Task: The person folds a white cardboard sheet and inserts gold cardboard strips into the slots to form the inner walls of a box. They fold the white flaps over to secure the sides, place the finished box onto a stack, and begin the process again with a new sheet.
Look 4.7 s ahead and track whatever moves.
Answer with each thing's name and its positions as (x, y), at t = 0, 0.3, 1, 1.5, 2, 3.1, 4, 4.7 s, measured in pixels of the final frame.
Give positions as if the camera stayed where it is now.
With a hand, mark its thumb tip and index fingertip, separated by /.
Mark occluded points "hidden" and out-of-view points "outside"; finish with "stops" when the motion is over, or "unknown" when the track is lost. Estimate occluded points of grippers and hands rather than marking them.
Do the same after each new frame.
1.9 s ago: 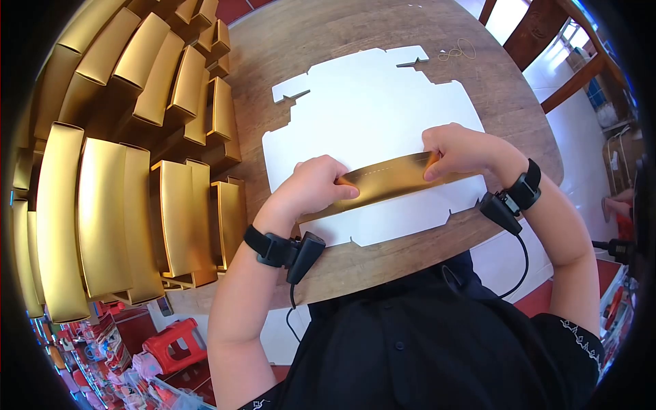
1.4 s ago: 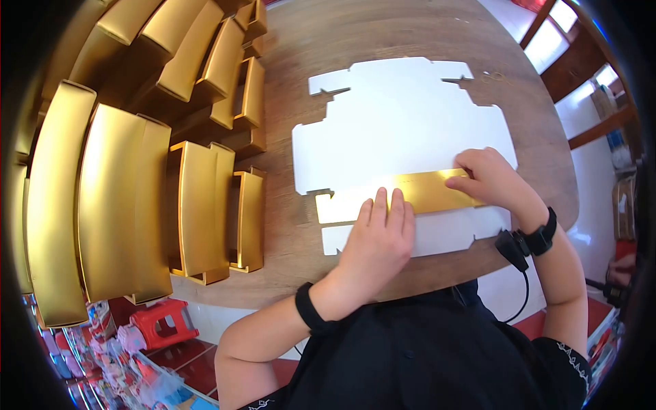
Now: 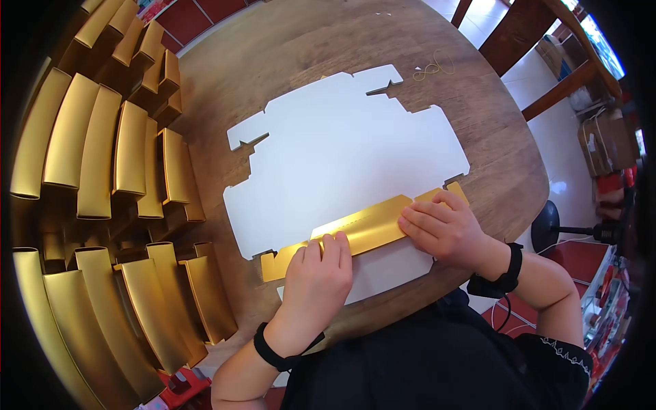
white and gold cardboard box blank: (343, 179) (344, 176) (337, 160) (408, 208) (352, 195) (350, 169) (336, 170) (344, 166)
left hand: (331, 262)/(338, 236) (333, 254)/(335, 234) (343, 219)/(339, 203) (280, 224)/(292, 194) (353, 272)/(354, 243) (336, 234)/(323, 232) (345, 253)/(344, 227) (346, 241)/(345, 225)
right hand: (418, 232)/(408, 221) (411, 225)/(403, 214) (389, 205)/(386, 183) (505, 171)/(480, 159) (425, 327)/(410, 307) (416, 210)/(429, 200) (403, 198)/(421, 188) (422, 220)/(412, 208)

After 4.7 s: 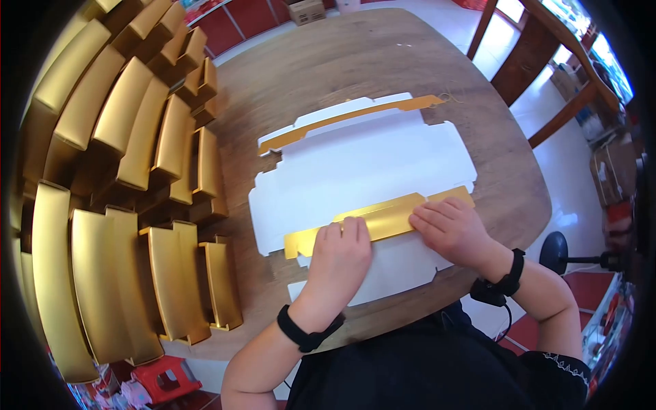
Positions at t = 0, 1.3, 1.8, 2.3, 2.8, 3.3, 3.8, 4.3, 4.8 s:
white and gold cardboard box blank: (361, 176) (379, 201) (337, 232) (340, 216) (354, 204) (350, 201) (347, 198) (346, 197) (352, 194)
left hand: (357, 243)/(358, 228) (313, 259)/(332, 251) (326, 313)/(311, 276) (331, 271)/(325, 270) (337, 250)/(331, 252) (336, 249)/(330, 251) (341, 245)/(333, 248) (355, 244)/(338, 250) (354, 243)/(339, 250)
right hand: (427, 230)/(418, 218) (454, 273)/(452, 257) (442, 227)/(421, 186) (411, 225)/(398, 221) (393, 228)/(399, 230) (389, 228)/(394, 226) (397, 219)/(398, 223) (395, 224)/(401, 228) (408, 246)/(390, 221)

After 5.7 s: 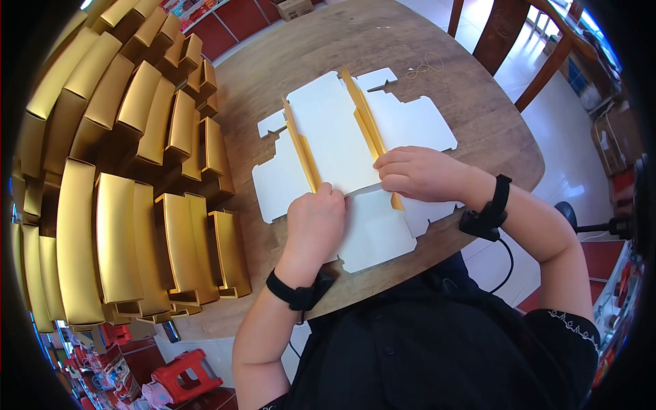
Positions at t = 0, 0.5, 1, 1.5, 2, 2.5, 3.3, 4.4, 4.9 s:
white and gold cardboard box blank: (338, 152) (338, 154) (334, 150) (339, 154) (331, 154) (334, 144) (330, 148) (330, 158) (332, 164)
left hand: (345, 200)/(334, 209) (345, 201)/(333, 206) (344, 200)/(331, 204) (308, 230)/(298, 211) (317, 228)/(309, 214) (332, 207)/(326, 195) (327, 206)/(316, 201) (330, 218)/(331, 219) (332, 239)/(324, 205)
right hand: (394, 187)/(394, 183) (412, 205)/(402, 196) (396, 194)/(366, 175) (397, 191)/(367, 184) (391, 195)/(368, 189) (385, 184)/(374, 172) (380, 186)/(389, 179) (383, 190)/(389, 196) (396, 193)/(396, 187)

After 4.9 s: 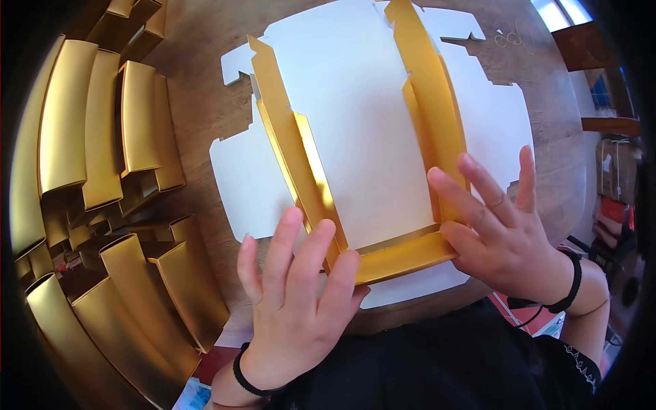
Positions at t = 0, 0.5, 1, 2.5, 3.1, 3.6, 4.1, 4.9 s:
white and gold cardboard box blank: (359, 154) (354, 153) (362, 154) (385, 204) (377, 185) (376, 180) (373, 182) (374, 195)
left hand: (350, 293)/(348, 259) (342, 263)/(342, 268) (352, 321)/(330, 282) (364, 308)/(355, 300) (348, 275)/(346, 273) (349, 275)/(348, 270) (349, 276)/(348, 272) (326, 296)/(326, 278)
right hand: (459, 236)/(465, 233) (443, 235)/(440, 230) (496, 113)/(431, 92) (456, 270)/(460, 263) (478, 260)/(457, 259) (458, 269)/(444, 271) (465, 270)/(463, 279) (455, 266)/(430, 276)

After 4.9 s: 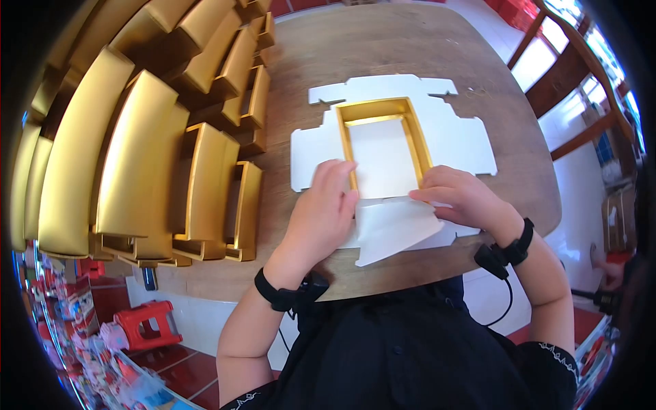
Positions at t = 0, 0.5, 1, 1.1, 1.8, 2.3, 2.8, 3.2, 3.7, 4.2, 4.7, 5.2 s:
white and gold cardboard box blank: (383, 159) (381, 160) (384, 145) (384, 153) (385, 159) (383, 163) (381, 168) (381, 167) (380, 171) (384, 157) (375, 138) (400, 182)
left hand: (352, 200)/(354, 186) (348, 227)/(349, 211) (368, 207)/(363, 195) (368, 215)/(358, 206) (365, 211)/(357, 198) (361, 218)/(356, 216) (360, 216)/(358, 215) (362, 228)/(366, 203) (356, 242)/(360, 202) (383, 222)/(360, 163) (389, 217)/(339, 152) (393, 277)/(346, 204)
right hand: (433, 213)/(413, 196) (430, 207)/(411, 196) (421, 194)/(423, 183) (423, 204)/(427, 198) (418, 211)/(430, 199) (425, 206)/(432, 210) (423, 203)/(419, 199) (432, 222)/(419, 191) (442, 229)/(419, 193) (425, 201)/(433, 142) (427, 205)/(437, 135) (487, 141)/(475, 113)

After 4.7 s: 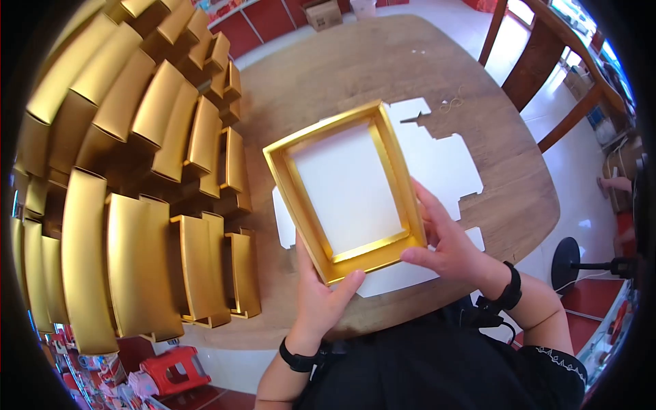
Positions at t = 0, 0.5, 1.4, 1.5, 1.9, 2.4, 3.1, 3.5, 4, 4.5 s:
white and gold cardboard box blank: (345, 193) (386, 248) (393, 254) (395, 259) (382, 250) (387, 249) (322, 293) hidden hidden hidden
left hand: (366, 273)/(311, 217) (376, 327)/(325, 267) (377, 326)/(325, 255) (381, 325)/(332, 252) (361, 295)/(345, 251) (368, 302)/(348, 253) (336, 364)/(264, 294) unknown
right hand: (401, 258)/(406, 179) (445, 202)/(433, 168) (440, 184)/(430, 169) (435, 185)/(425, 172) (421, 191)/(424, 187) (421, 196)/(413, 181) (469, 217)/(453, 152) (365, 383)/outside unknown

